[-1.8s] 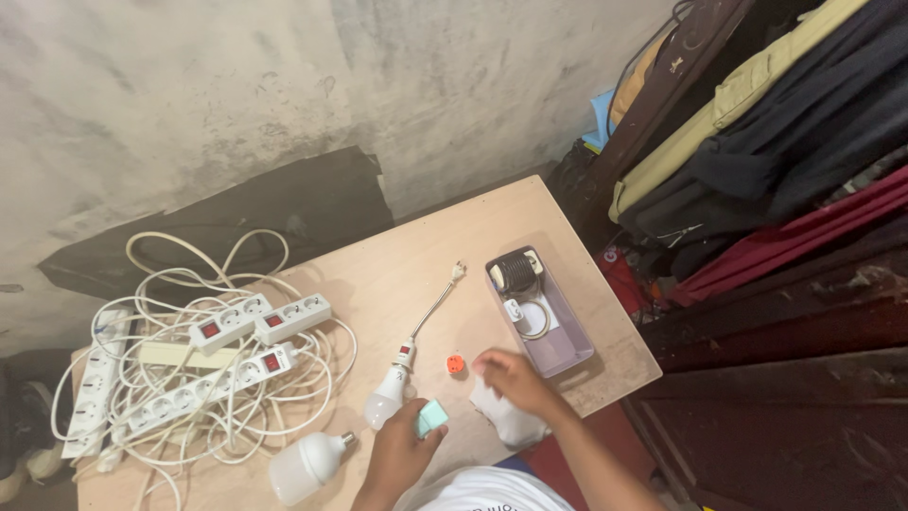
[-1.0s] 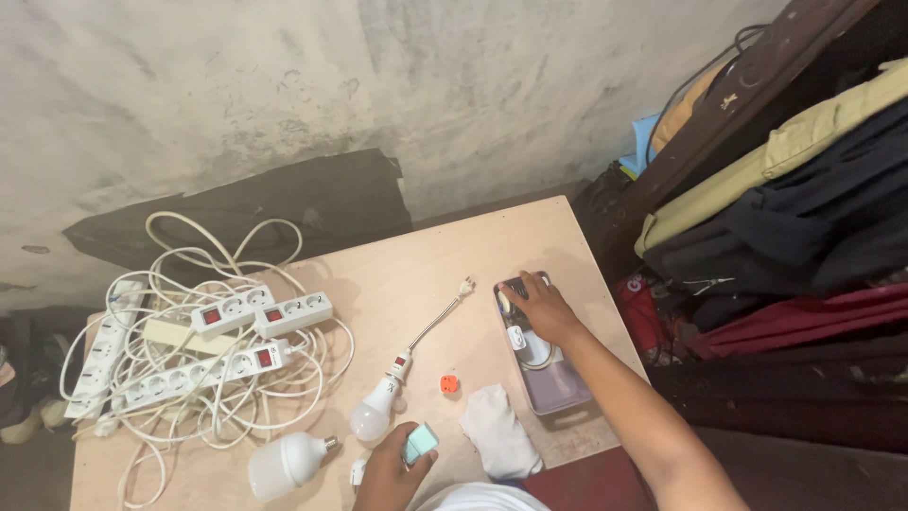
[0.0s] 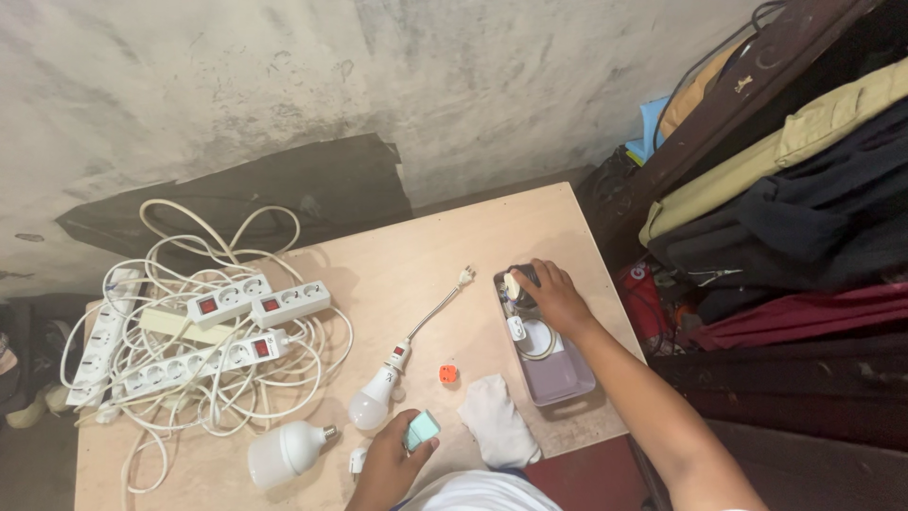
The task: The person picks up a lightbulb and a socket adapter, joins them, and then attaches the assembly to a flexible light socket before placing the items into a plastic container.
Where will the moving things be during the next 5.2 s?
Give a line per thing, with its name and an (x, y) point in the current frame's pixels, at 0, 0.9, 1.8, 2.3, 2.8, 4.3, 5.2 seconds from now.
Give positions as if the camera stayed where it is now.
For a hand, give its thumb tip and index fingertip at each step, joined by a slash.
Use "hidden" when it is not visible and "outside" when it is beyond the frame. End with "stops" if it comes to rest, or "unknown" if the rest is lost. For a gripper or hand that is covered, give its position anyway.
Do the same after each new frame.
mint green plug adapter: (421, 429) (428, 431) (430, 429) (422, 428) (420, 427) (401, 433) (418, 450)
charger wrapped in black cord: (522, 281) (546, 364) (548, 374) stops
small white socket adapter: (516, 328) (516, 328) (517, 327) (512, 304) (501, 284) stops
left hand: (435, 441)/(420, 417) (440, 445)/(425, 418) (441, 443)/(426, 416) (436, 440)/(423, 417) (432, 441)/(419, 419) (413, 451)/(406, 443) (416, 451)/(419, 430)
right hand: (546, 296)/(515, 271) (564, 368)/(533, 349) (527, 347)/(517, 309) (518, 315)/(512, 296) (503, 292)/(500, 269) (413, 437)/(404, 415) (420, 461)/(411, 446)

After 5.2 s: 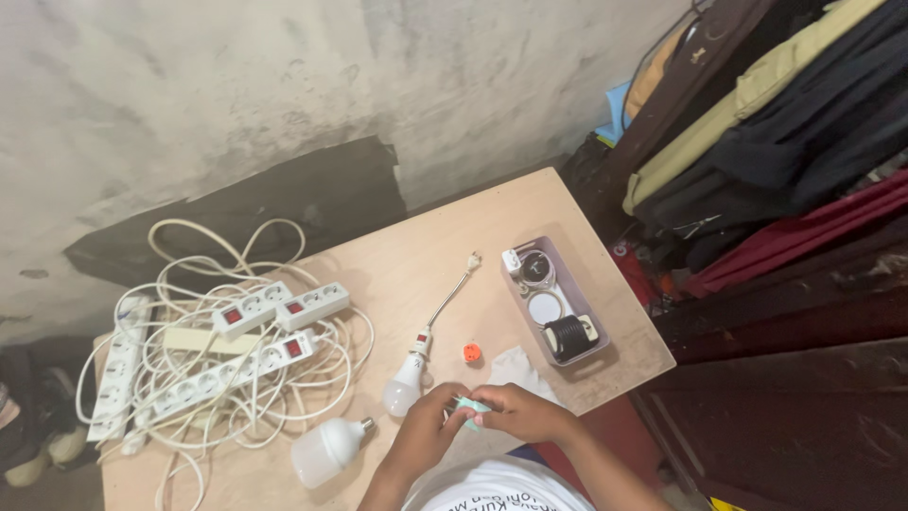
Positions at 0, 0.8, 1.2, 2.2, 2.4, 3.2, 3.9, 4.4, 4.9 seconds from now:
mint green plug adapter: (472, 409) (543, 272) (535, 257) (525, 257) stops
left hand: (470, 411)/(468, 393) (472, 401)/(466, 388) (468, 403)/(462, 393) (467, 408)/(460, 399) (466, 409)/(459, 399) (448, 408)/(440, 400) (375, 437)/(380, 427) (380, 449)/(379, 442) (384, 432)/(383, 424)
right hand: (475, 420)/(463, 410) (540, 284)/(547, 271) (530, 267)/(538, 254) (528, 269)/(527, 252) (527, 271)/(527, 254) (530, 290)/(539, 267) (453, 391)/(449, 372) (468, 364)/(475, 328) (465, 364)/(463, 341)

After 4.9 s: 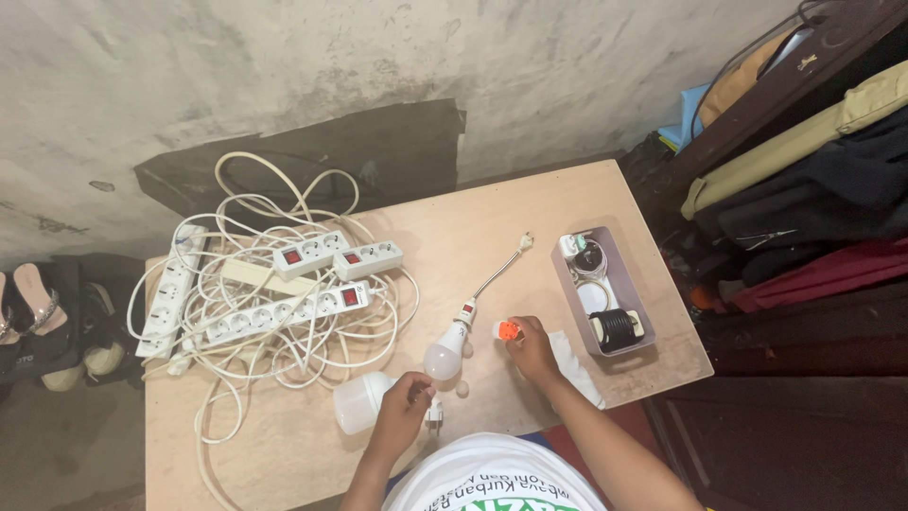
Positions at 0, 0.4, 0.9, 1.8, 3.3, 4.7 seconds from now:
orange and white travel adapter: (506, 331) (486, 356) (500, 384) (489, 379) (486, 384) (488, 374)
left hand: (432, 392)/(431, 384) (485, 395)/(471, 344) (517, 414)/(503, 364) (504, 397)/(493, 357) (496, 381)/(485, 375) (502, 395)/(484, 363)
right hand: (510, 342)/(510, 320) (497, 368)/(491, 341) (524, 377)/(491, 373) (517, 364)/(508, 390) (518, 383)/(510, 379) (505, 395)/(494, 359)

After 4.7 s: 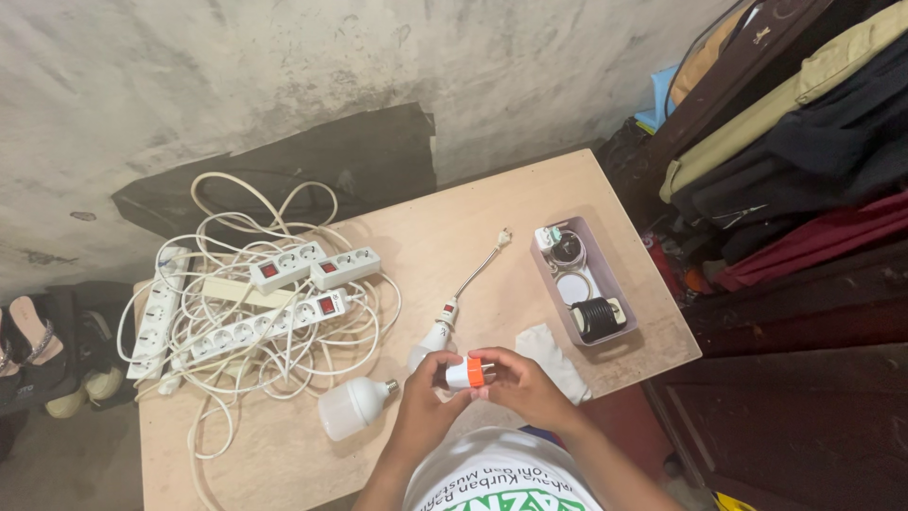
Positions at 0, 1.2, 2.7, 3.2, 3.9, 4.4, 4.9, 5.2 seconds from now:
orange and white travel adapter: (465, 373) (467, 381) (492, 374) (493, 384) (483, 381) stops
white round plug: hidden hidden (425, 411) (428, 409) (444, 382) (439, 381) (409, 395) (398, 405)
left hand: (478, 393)/(459, 363) (465, 401)/(453, 372) (431, 430)/(413, 413) (438, 425)/(420, 409) (452, 394)/(443, 371) (449, 401)/(433, 373) (409, 417)/(395, 381) (402, 429)/(387, 395)
right hand: (481, 393)/(470, 358) (483, 382)/(467, 368) (497, 384)/(491, 368) (497, 393)/(490, 379) (474, 395)/(463, 349) (449, 385)/(445, 362) (412, 410)/(412, 381) (416, 390)/(395, 384)

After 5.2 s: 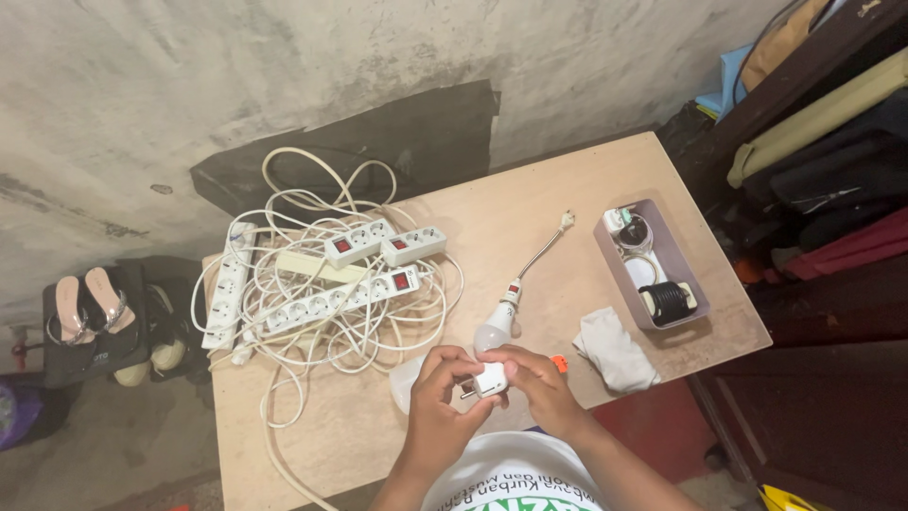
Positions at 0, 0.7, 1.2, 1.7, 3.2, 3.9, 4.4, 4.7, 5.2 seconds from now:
orange and white travel adapter: (559, 365) (559, 365) (559, 365) hidden (550, 362) (575, 350) (595, 362) (589, 361) (585, 366)
white round plug: (490, 379) (487, 370) (509, 370) (558, 361) (504, 365) (543, 373) (565, 383) (547, 384) (551, 390)
left hand: (496, 401)/(482, 367) (491, 390)/(482, 349) (518, 391)/(495, 372) (548, 376)/(526, 372) (521, 379)/(503, 346) (556, 391)/(537, 358) (572, 404)/(562, 363) (558, 402)/(556, 367) (560, 408)/(566, 377)
right hand: (509, 364)/(483, 358) (505, 369)/(484, 349) (533, 360)/(502, 354) (579, 347)/(550, 346) (551, 369)/(547, 353) (588, 372)/(579, 332) (619, 380)/(604, 340) (604, 381)/(593, 341) (598, 388)/(588, 346)

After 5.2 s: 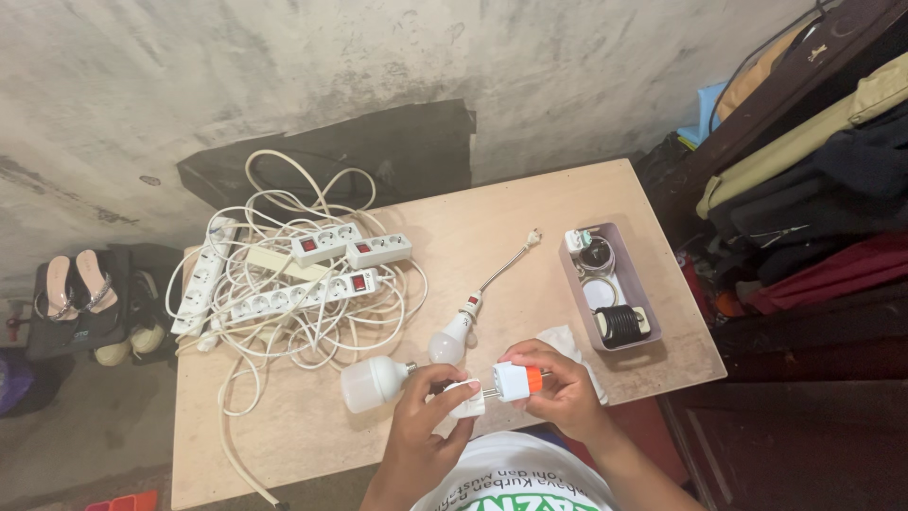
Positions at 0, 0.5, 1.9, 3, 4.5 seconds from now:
orange and white travel adapter: (518, 380) (513, 386) (527, 406) (525, 402) (519, 393)
white round plug: (467, 399) (474, 403) (486, 418) (484, 414) (478, 406)
left hand: (475, 417)/(477, 386) (481, 417)/(483, 387) (504, 435)/(500, 394) (504, 430)/(498, 392) (499, 426)/(490, 385)
right hand: (524, 402)/(512, 359) (519, 407)/(507, 368) (513, 419)/(508, 379) (509, 413)/(506, 375) (502, 414)/(499, 373)

